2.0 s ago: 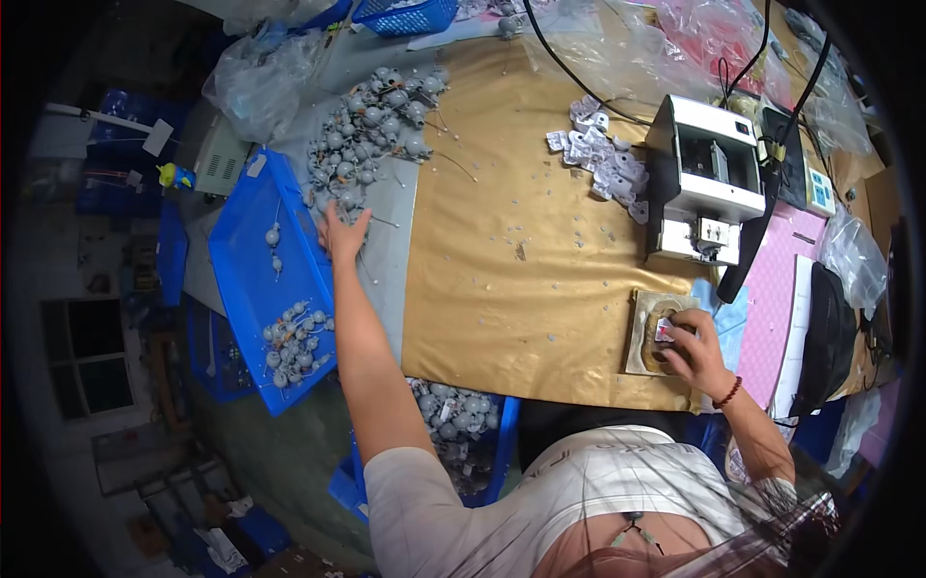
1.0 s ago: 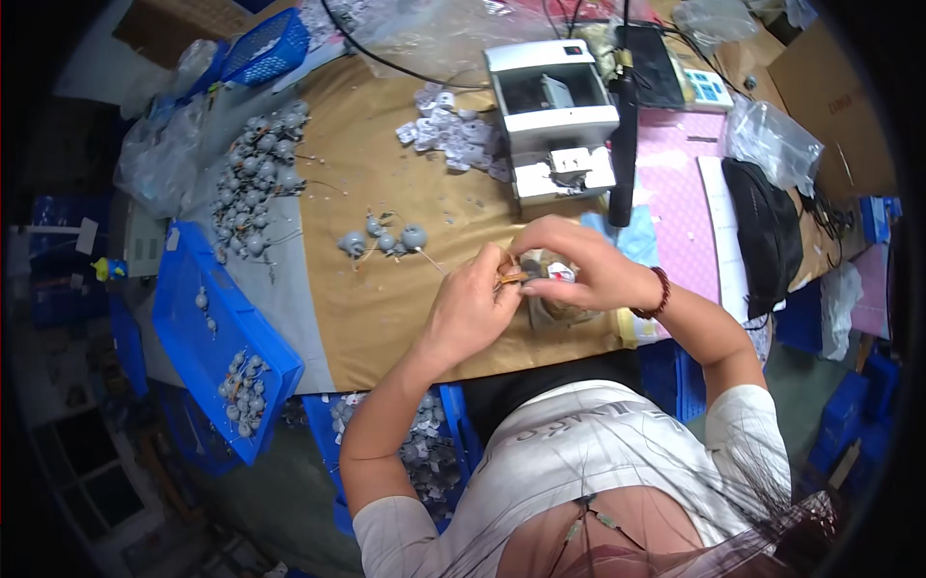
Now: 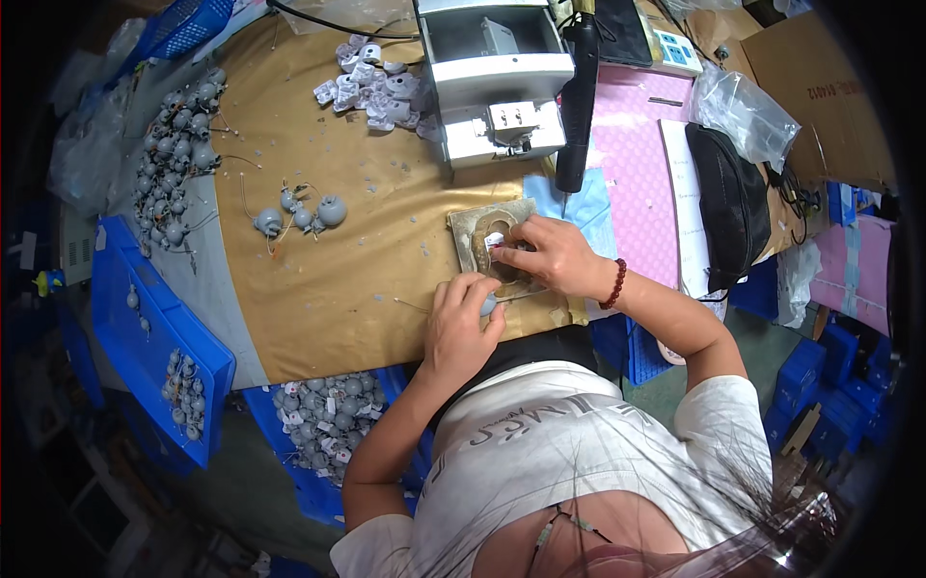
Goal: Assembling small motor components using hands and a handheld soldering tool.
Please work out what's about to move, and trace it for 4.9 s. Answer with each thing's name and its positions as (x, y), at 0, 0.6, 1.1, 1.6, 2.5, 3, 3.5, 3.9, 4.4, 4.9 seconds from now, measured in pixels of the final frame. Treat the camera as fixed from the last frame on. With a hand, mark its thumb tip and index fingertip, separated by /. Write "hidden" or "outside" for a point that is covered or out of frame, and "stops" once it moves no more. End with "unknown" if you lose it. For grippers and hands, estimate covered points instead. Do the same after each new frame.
grey wired ball assembly: (495, 286) (509, 252) (523, 232) (524, 222) (513, 220) (525, 225) (535, 238) (532, 244) (527, 229) (526, 233)
left hand: (495, 310)/(492, 286) (482, 289)/(491, 251) (490, 285)/(495, 251) (492, 286)/(499, 255) (490, 277)/(497, 256) (501, 260)/(502, 246) (495, 260)/(499, 247) (494, 262)/(497, 249) (495, 268)/(501, 249) (498, 270)/(506, 254)
right hand: (523, 267)/(496, 254) (536, 260)/(514, 241) (525, 244)/(518, 215) (523, 231)/(513, 207) (517, 232)/(506, 207) (526, 242)/(515, 209) (534, 255)/(520, 229) (528, 260)/(516, 238) (522, 244)/(513, 220) (533, 248)/(520, 208)

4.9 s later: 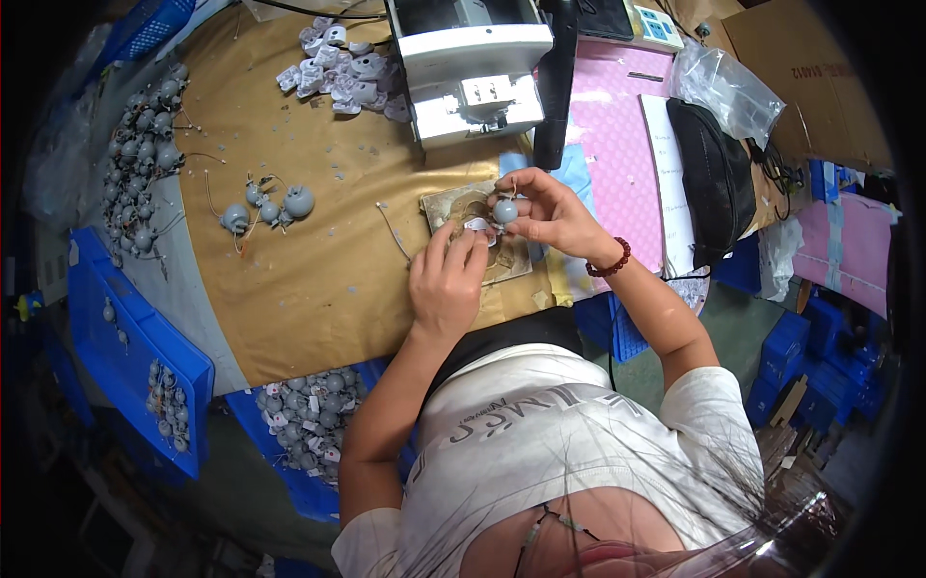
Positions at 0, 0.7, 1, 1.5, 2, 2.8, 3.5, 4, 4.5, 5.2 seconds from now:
black electric screwdriver: (554, 87) (554, 87) (554, 87) (554, 87) (554, 87) (554, 87) (554, 87) (554, 87) (594, 68) (518, 31)
grey wired ball assembly: (503, 214) (479, 215) (475, 216) (474, 218) (484, 210) (479, 216) stops
left hand: (476, 254)/(483, 237) (473, 254)/(476, 240) (472, 254)/(475, 243) (473, 254)/(476, 242) (474, 254)/(476, 241) (474, 254)/(475, 244) (472, 246)/(473, 208) stops
right hand: (511, 230)/(496, 188) (487, 229)/(482, 197) (483, 228)/(481, 199) (485, 230)/(460, 208) (496, 215)/(474, 205) (487, 230)/(481, 200) (485, 225)/(479, 193) (482, 225)/(474, 187) (560, 79)/(606, 47) (436, 52)/(449, 9)

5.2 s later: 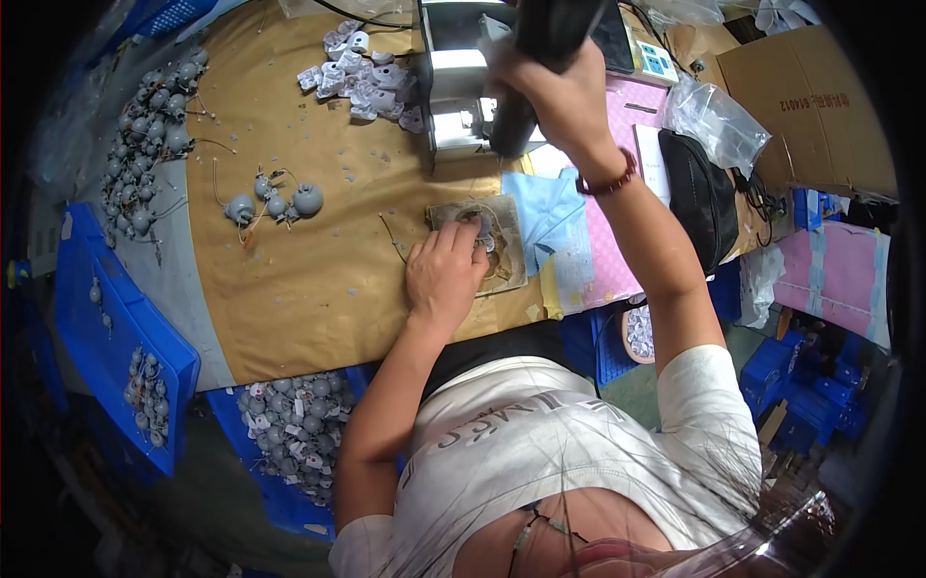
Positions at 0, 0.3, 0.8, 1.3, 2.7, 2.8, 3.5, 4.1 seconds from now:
black electric screwdriver: (543, 58) (604, 122) outside (570, 26) (594, 194) (594, 195) (706, 58) (562, 54)
right hand: (470, 67)/(485, 30) (506, 163)/(520, 76) outside (501, 26)/(519, 8) (498, 236)/(512, 150) (499, 237)/(512, 151) (594, 18)/outside (491, 83)/(499, 42)

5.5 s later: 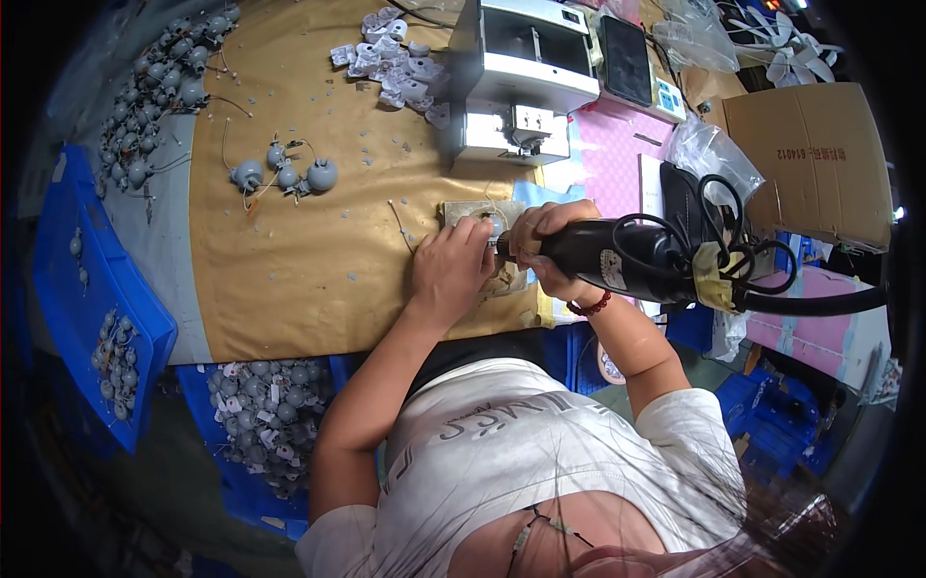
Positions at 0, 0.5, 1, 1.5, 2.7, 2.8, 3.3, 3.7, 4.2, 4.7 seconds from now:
black electric screwdriver: (608, 256) (646, 134) (578, 110) stops
grey wired ball assembly: hidden (490, 228) (489, 230) (489, 228) (490, 233) (485, 228) (491, 246) (497, 259) (497, 266) (500, 266)
white plastic shell with red mark: hidden (489, 244) (483, 243) (484, 244) (487, 246) (483, 242) (487, 268) (495, 280) stops
right hand: (518, 256)/(544, 226) (606, 120)/(612, 109) (507, 252)/(505, 237) (502, 236)/(507, 228) (491, 202)/(491, 205) (492, 201)/(489, 203) (512, 266)/(506, 255) (519, 281)/(520, 267) (526, 278)/(520, 270) (528, 284)/(518, 276)

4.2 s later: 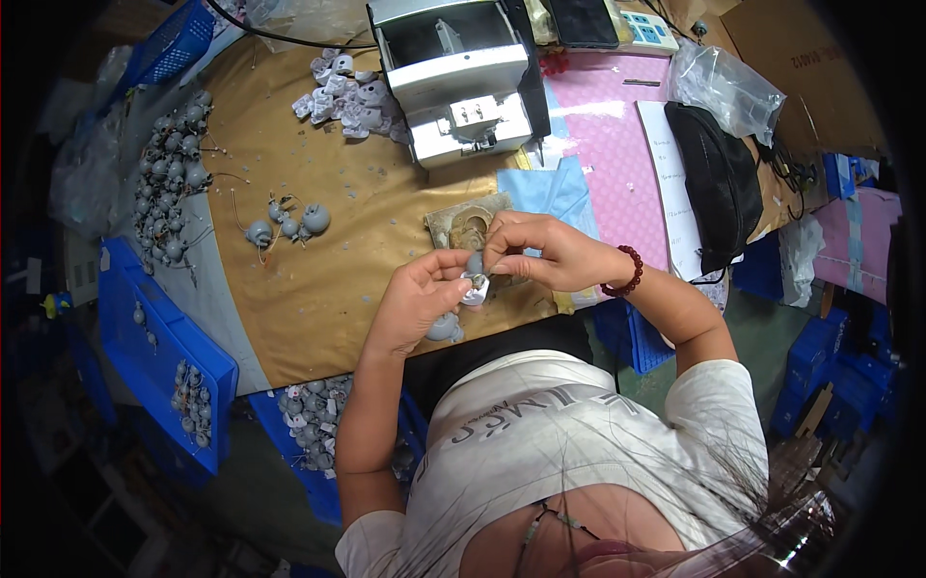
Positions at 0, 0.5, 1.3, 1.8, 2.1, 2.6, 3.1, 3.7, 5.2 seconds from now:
left hand: (464, 287)/(473, 260) (463, 292)/(473, 257) (469, 288)/(470, 251) (467, 292)/(459, 249) (463, 292)/(448, 253) (463, 291)/(444, 257) (462, 286)/(438, 253) (466, 286)/(446, 256) (464, 287)/(446, 255)
right hand: (499, 277)/(495, 270) (505, 283)/(491, 277) (500, 285)/(491, 276) (499, 300)/(499, 288) (502, 293)/(500, 281) (494, 285)/(489, 276) (486, 284)/(481, 272) (483, 281)/(480, 271) (489, 285)/(490, 271)

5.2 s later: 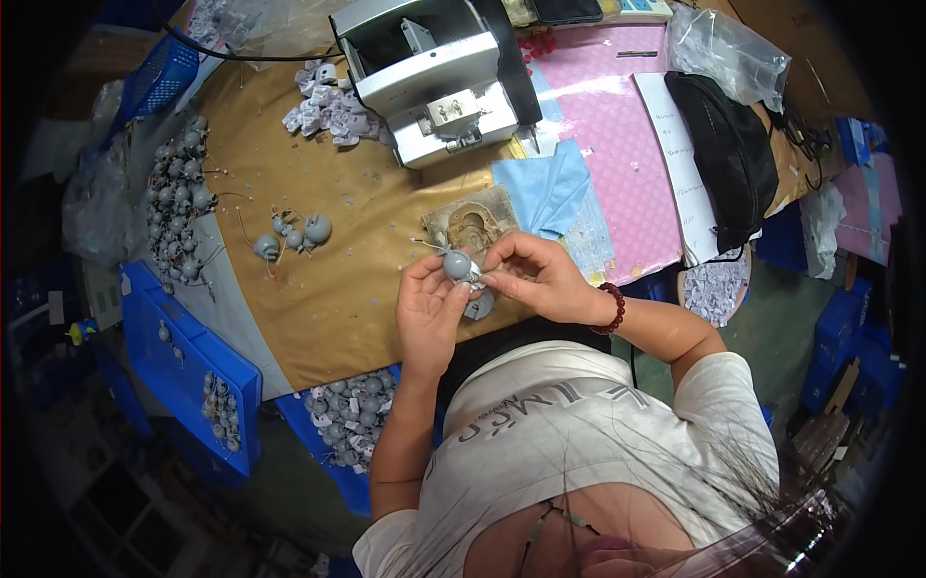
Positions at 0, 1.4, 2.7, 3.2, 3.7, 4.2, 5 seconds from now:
black electric screwdriver: (517, 69) (517, 69) (517, 69) (530, 59) (590, 154) (562, 187) (499, 282)
grey wired ball assembly: (459, 269) (487, 283) (468, 227) (480, 220) stops
white plastic shell with red mark: (472, 276) (467, 288) (471, 247) (484, 236) stops
left hand: (463, 287)/(442, 256) (472, 300)/(455, 275) (472, 260)/(453, 218) (488, 249)/(478, 207) stops
right hand: (487, 284)/(486, 270) (492, 306)/(478, 271) (504, 74)/(522, 22) (496, 33)/(509, 7) (699, 153)/(530, 65) (611, 230)/(548, 84) (524, 352)/(452, 202)

